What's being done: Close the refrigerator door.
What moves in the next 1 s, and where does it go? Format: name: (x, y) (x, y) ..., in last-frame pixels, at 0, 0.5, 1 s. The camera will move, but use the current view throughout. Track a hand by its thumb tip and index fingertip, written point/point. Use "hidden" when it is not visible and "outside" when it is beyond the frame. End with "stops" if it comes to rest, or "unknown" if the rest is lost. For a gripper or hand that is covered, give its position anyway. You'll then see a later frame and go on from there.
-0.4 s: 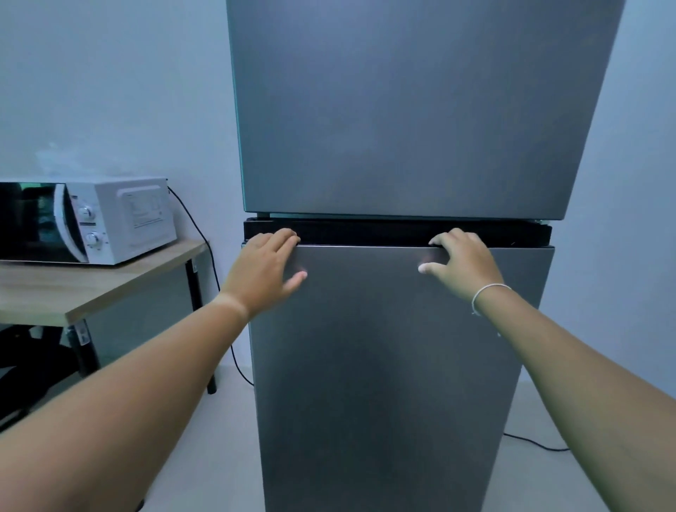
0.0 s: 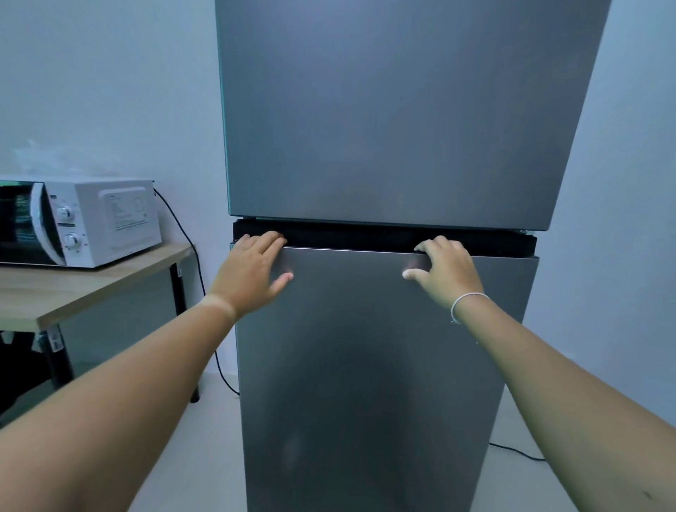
grey lower refrigerator door: (370, 378) (371, 383) (375, 399)
left hand: (288, 275)/(278, 244) (289, 272)/(279, 236) (305, 289)/(294, 238)
right hand: (403, 268)/(416, 249) (403, 267)/(416, 244) (405, 291)/(414, 248)

